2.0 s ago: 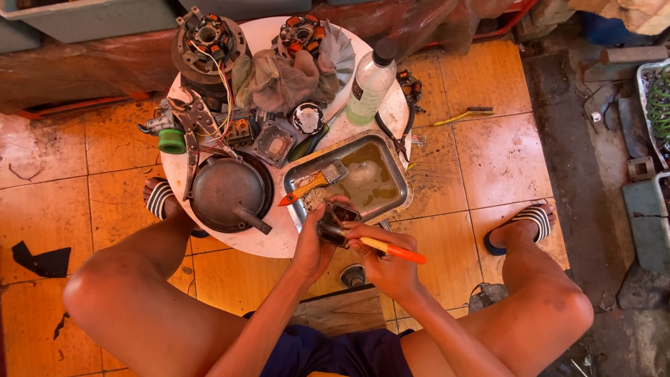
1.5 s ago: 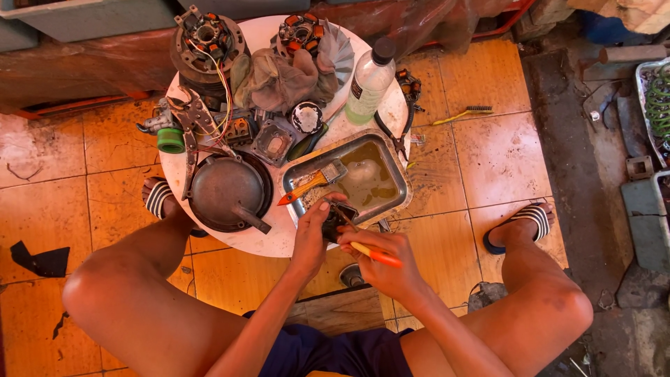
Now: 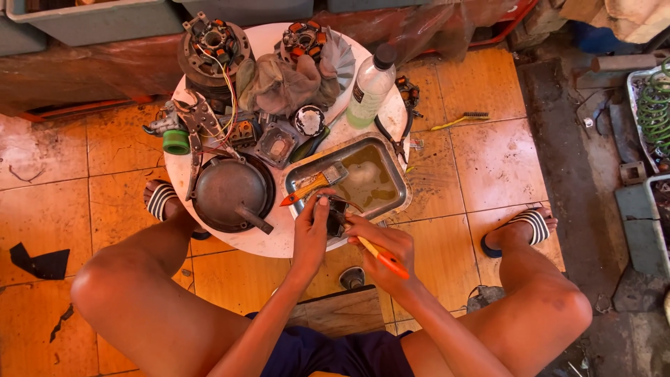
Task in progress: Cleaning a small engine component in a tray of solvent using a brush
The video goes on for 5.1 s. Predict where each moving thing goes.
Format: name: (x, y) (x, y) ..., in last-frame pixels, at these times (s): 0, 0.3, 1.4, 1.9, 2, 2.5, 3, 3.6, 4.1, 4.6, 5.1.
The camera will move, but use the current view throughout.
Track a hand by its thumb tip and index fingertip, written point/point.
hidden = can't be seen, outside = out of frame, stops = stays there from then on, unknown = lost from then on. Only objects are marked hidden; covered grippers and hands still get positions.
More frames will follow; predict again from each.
small dark metal engine component: (335, 217) (332, 219) (348, 224) (349, 219) (350, 218) (346, 218) (341, 214) (337, 216) (334, 216) stops
paintbrush with yellow and orange handle: (377, 252) (382, 253) (391, 259) (399, 239) (405, 236) (390, 229) (389, 233) (386, 229) (380, 218) (376, 219) (386, 228)
left hand: (324, 200)/(338, 193) (322, 199)/(336, 194) (348, 200)/(354, 202) (350, 198)/(360, 211) (348, 191)/(356, 206) (342, 192)/(355, 209) (332, 184)/(347, 201) (327, 189)/(342, 196) (325, 187)/(336, 191) (324, 190)/(332, 191) (326, 183)/(330, 185)
right hand: (347, 233)/(346, 233) (349, 234)/(349, 237) (365, 249)/(361, 242) (367, 231)/(368, 228) (373, 226)/(373, 225) (364, 220)/(363, 223) (358, 223)/(359, 222) (355, 220)/(354, 217) (353, 216)/(354, 216) (347, 220)/(351, 219) (355, 220)/(355, 217)

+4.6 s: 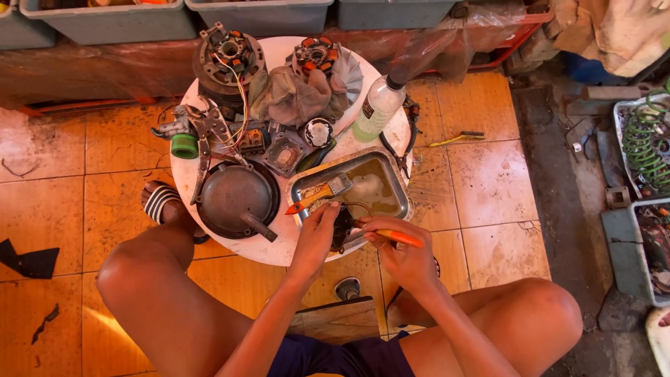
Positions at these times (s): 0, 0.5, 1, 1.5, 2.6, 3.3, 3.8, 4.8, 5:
small dark metal engine component: (341, 227) (341, 225) (341, 225) (348, 227) (347, 229) (348, 231) (352, 225) (360, 210) (351, 194)
paintbrush with yellow and orange handle: (387, 232) (397, 241) (388, 239) (403, 238) (408, 228) (391, 246) (407, 238) (401, 232) (404, 216)
left hand: (336, 201)/(341, 202) (339, 195)/(340, 196) (340, 197)/(337, 199) (338, 202)/(345, 204) (340, 202)/(349, 213) (342, 208)/(339, 207) (339, 210)/(341, 200) (356, 197)/(362, 189) (363, 191)/(352, 178)
right hand: (359, 231)/(363, 231) (367, 232)/(367, 230) (362, 232)/(360, 232) (376, 230)/(375, 230) (384, 228)/(380, 229) (366, 239)/(369, 237) (386, 232)/(384, 233) (379, 230)/(387, 226) (385, 214)/(389, 211)

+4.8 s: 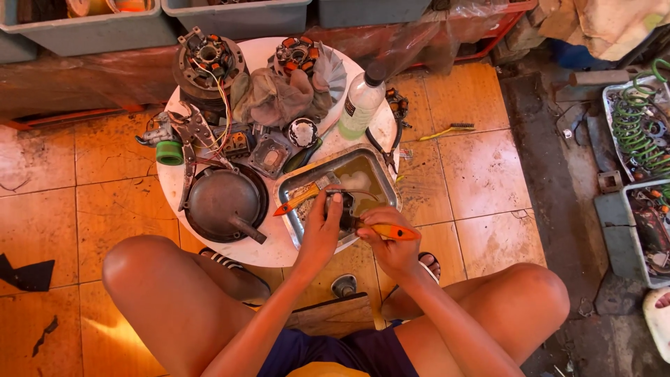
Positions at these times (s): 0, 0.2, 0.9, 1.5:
small dark metal engine component: (340, 208) (332, 193) (340, 214) (330, 220)
paintbrush with yellow and orange handle: (381, 228) (383, 212) (389, 196) (370, 211)
left hand: (336, 196)/(342, 188) (343, 189)/(334, 177) (360, 243)/(339, 197) (340, 243)/(329, 203)
right hand: (359, 227)/(367, 223) (364, 212)/(368, 208) (378, 197)/(376, 193) (361, 210)/(358, 206)

